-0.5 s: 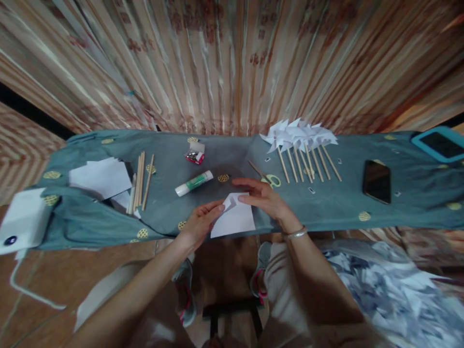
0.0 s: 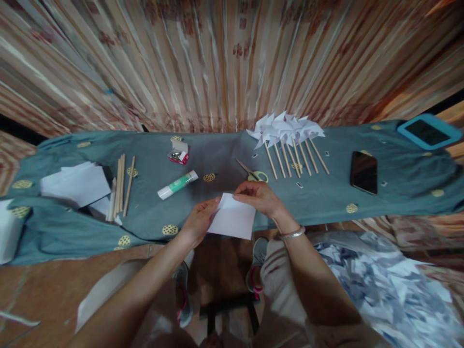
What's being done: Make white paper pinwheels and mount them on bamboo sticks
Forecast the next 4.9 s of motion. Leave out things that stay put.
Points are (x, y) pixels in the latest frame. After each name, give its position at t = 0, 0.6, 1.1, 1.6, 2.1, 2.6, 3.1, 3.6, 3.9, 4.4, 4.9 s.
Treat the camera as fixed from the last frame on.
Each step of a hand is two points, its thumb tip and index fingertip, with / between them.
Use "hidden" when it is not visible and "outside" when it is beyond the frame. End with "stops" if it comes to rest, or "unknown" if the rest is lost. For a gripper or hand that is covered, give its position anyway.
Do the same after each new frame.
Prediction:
white square sheet of paper: (233, 217) (233, 224) (230, 222) (226, 227) (234, 221) (240, 212) (239, 206) (232, 219) (230, 220) (218, 213) (219, 216)
left hand: (227, 198)/(227, 211) (230, 203)/(229, 205) (225, 203)/(226, 205) (225, 203)/(225, 207) (226, 206)/(225, 210) (220, 206)/(220, 209) (225, 200)/(219, 191) (230, 205)/(225, 210) (228, 202)/(219, 215) (214, 193)/(206, 202) (217, 196)/(206, 208)
right hand: (232, 198)/(236, 197) (229, 202)/(231, 201) (227, 202)/(227, 204) (228, 202)/(226, 204) (239, 197)/(239, 197) (249, 192)/(251, 190) (250, 188)/(252, 185) (238, 201)/(236, 196) (236, 203)/(236, 204) (245, 201)/(244, 201) (236, 200)/(235, 200)

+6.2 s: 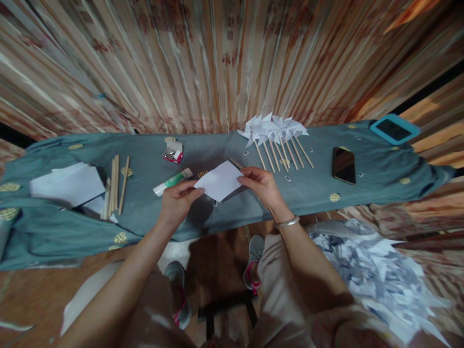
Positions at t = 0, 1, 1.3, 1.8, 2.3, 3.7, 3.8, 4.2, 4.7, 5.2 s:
white square sheet of paper: (219, 181) (222, 202) (218, 198) (217, 198) (215, 194) (214, 195) (214, 195) stops
left hand: (206, 189)/(202, 185) (209, 214)/(214, 211) (209, 212)/(213, 212) (207, 208)/(209, 208) (215, 220)/(225, 210) (214, 223)/(224, 208) (214, 224)/(224, 208) (215, 224)/(224, 209) (213, 224)/(224, 208) (207, 227)/(218, 209)
right hand: (237, 179)/(238, 177) (234, 208)/(230, 204) (227, 210)/(228, 209) (227, 197)/(226, 200) (224, 192)/(223, 196) (225, 190)/(222, 192) (225, 190)/(222, 192) (224, 190)/(222, 191) (224, 191)/(222, 189) (236, 196)/(234, 191)

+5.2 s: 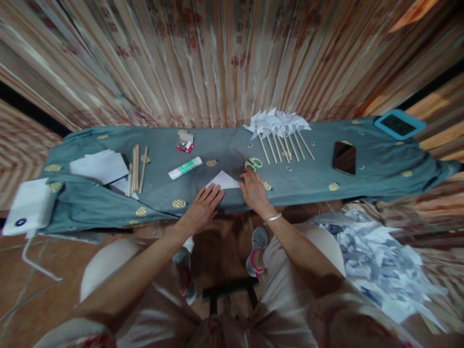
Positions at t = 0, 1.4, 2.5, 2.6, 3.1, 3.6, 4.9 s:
left hand: (214, 209)/(224, 194) (216, 193)/(226, 179) (212, 199)/(214, 199) (211, 197)/(212, 199) (215, 202)/(225, 190) (221, 215)/(226, 195) (222, 214)/(225, 194)
right hand: (240, 183)/(238, 178) (226, 185)/(228, 192) (230, 193)/(228, 195) (229, 190)/(228, 193) (229, 188)/(229, 191) stops

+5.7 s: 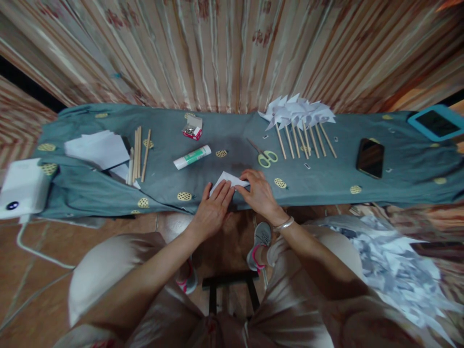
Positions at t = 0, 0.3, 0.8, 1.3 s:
left hand: (230, 210)/(234, 188) (225, 210)/(231, 190) (205, 215)/(211, 195) (204, 216)/(210, 195)
right hand: (237, 185)/(238, 181) (242, 183)/(240, 181) (251, 184)/(246, 184) (241, 182)/(241, 178)

